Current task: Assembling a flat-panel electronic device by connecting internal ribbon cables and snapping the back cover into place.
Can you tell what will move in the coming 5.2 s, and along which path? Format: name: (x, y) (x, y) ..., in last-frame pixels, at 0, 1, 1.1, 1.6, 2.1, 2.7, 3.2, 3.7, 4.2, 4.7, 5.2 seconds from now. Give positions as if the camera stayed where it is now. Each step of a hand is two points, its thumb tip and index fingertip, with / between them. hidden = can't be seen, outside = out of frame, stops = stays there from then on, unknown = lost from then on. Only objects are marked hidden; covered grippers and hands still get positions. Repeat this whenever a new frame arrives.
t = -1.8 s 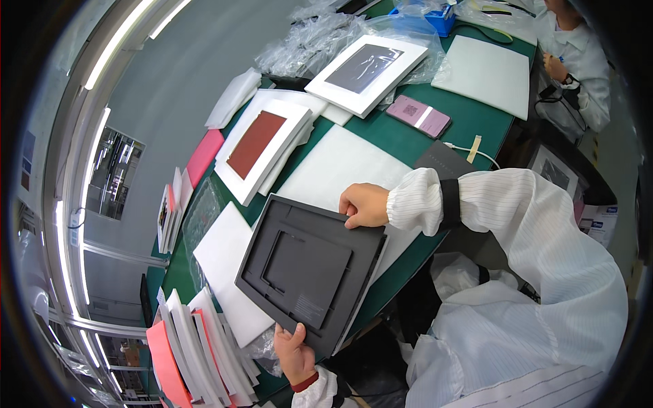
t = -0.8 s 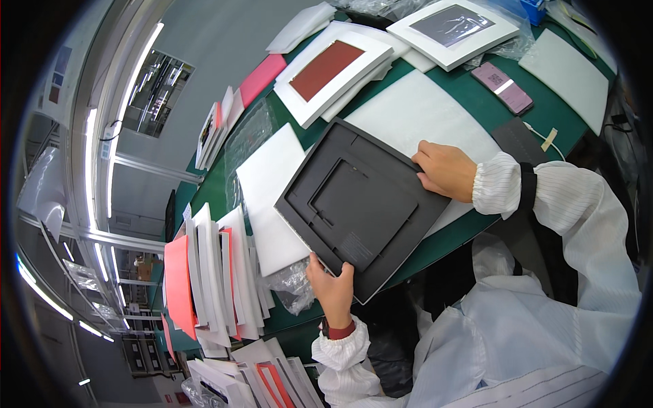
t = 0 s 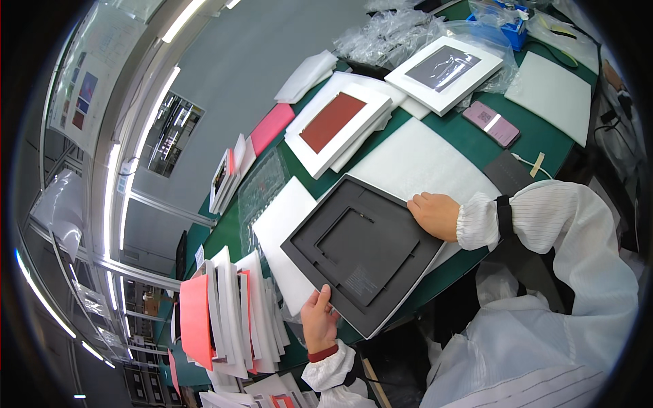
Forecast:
large black-backed flat-panel device: (362, 254) (373, 204) (388, 201) (411, 209) (411, 215) stops
white foam sheet: (286, 243) (286, 243) (286, 243) (286, 243) (286, 243) (302, 235) (268, 234) (282, 234) (291, 222) (315, 224) (315, 224)
left hand: (326, 287)/(328, 284) (362, 293)/(359, 275) (331, 303)/(339, 282) (369, 290)/(376, 281) (373, 293)/(375, 288) (320, 293)/(322, 269) (264, 282)/(259, 259) (289, 285)/(290, 266) (297, 276)/(299, 262) (382, 263)/(390, 245) (509, 209)/(501, 201)
right hand: (430, 220)/(419, 208) (437, 157)/(425, 152) (449, 147)/(434, 144) (445, 166)/(441, 155) (450, 181)/(441, 161) (465, 246)/(440, 240) (463, 245)/(444, 239) (460, 250)/(441, 243) (500, 260)/(489, 247) (519, 221)/(527, 166) (522, 209)/(532, 165)

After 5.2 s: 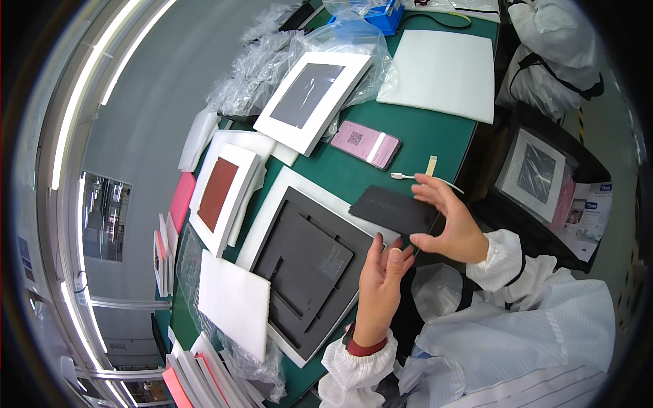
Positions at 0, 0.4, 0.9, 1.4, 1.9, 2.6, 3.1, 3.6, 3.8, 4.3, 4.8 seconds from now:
small black cover panel: (394, 212) (349, 224) (345, 221) (341, 226) (337, 214) (339, 211) (347, 203) (354, 200) (353, 201) (358, 197) (358, 197)
white charging cable: (410, 177) (410, 175) (399, 182) (392, 175) (385, 187) (388, 196) (390, 191) (397, 193) (396, 191) (401, 188) (402, 188)
left hand: (395, 250)/(390, 235) (372, 243)/(355, 222) (359, 242)/(344, 228) (320, 227)/(308, 223) (318, 214)/(312, 214) (322, 207)/(313, 206) (327, 204)/(313, 204) (340, 206)/(323, 201) (344, 207)/(324, 200) (348, 202)/(327, 195) (349, 204)/(327, 197)
right hand: (413, 242)/(419, 181) (412, 178)/(412, 159) (404, 178)/(409, 177) (398, 174)/(404, 176) (394, 186)/(395, 188) (401, 194)/(398, 197) (398, 192)/(398, 194) (402, 193)/(404, 194) (402, 192)/(403, 191) (405, 191)/(407, 190) (406, 190)/(408, 189)

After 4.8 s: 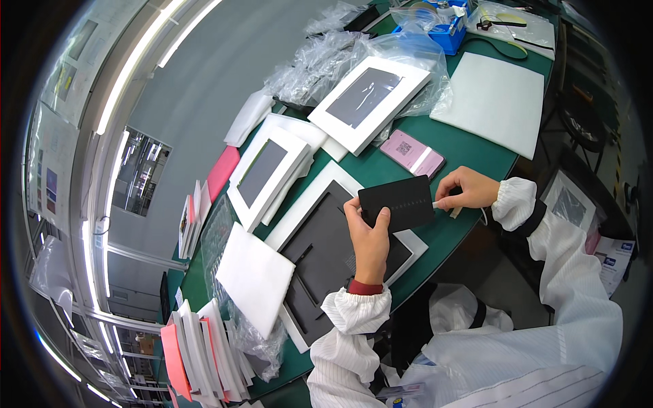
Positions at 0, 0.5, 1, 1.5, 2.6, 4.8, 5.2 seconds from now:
small black cover panel: (396, 204) (394, 205) (396, 206) (398, 206) (396, 206) (387, 209) (372, 213)
left hand: (386, 209)/(368, 198) (387, 211)/(368, 197) (389, 212)/(369, 198) (392, 213)/(370, 198) (390, 214)/(369, 198) (377, 213)/(358, 198) (370, 223)/(347, 201)
right hand: (441, 207)/(443, 207) (440, 208)/(442, 206) (441, 208)/(443, 207) (442, 209)/(444, 207) (443, 209)/(444, 206) (431, 207)/(430, 209) (431, 211)/(426, 214)

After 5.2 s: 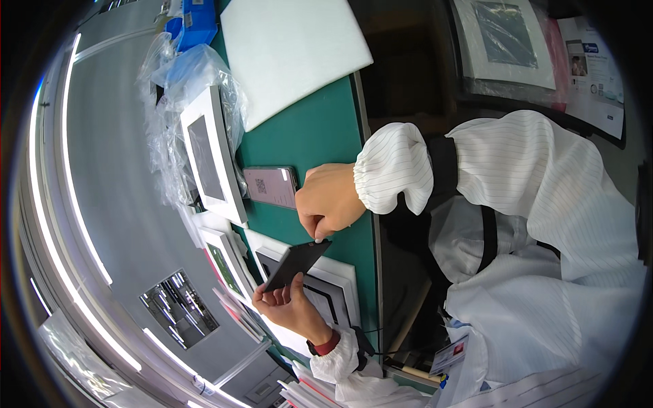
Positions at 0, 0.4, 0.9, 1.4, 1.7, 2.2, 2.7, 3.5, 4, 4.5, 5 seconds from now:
small black cover panel: (294, 265) (298, 277) (299, 279) (301, 265) (267, 318) (297, 345) (283, 302) (315, 317) (315, 314) (314, 315) (321, 316)
white charging cable: (318, 241) (319, 242) (317, 241) (324, 236) (319, 221) hidden hidden (330, 209) stops
left hand: (300, 274)/(267, 281) (291, 281)/(287, 288) (296, 283)/(283, 290) (298, 282)/(285, 285) (272, 333)/(266, 334) (292, 350)/(277, 346) (323, 332)/(306, 325) (307, 326)/(302, 315) (335, 330)/(314, 325) (338, 326)/(316, 320) (342, 322)/(315, 313)
right hand: (326, 233)/(328, 234) (327, 238)/(328, 236) (327, 239)/(326, 235) (332, 233)/(334, 228) (330, 218)/(326, 212) (297, 340)/(280, 333) (273, 303)/(267, 290) (315, 321)/(313, 297) (320, 314)/(316, 295) (336, 312)/(313, 300) (339, 312)/(314, 304)

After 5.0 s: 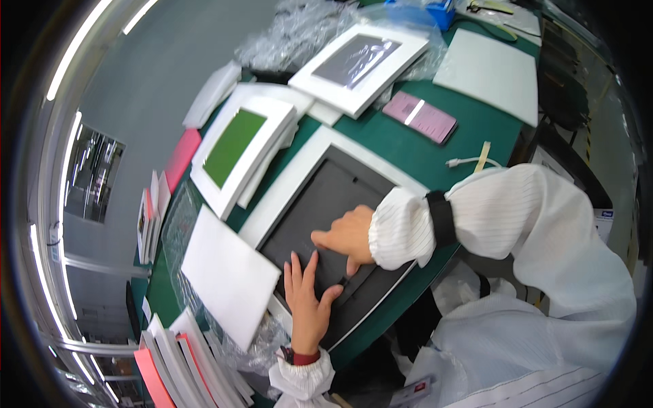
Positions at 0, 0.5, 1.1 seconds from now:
left hand: (338, 287)/(315, 256) (338, 277)/(311, 244) (330, 281)/(297, 252)

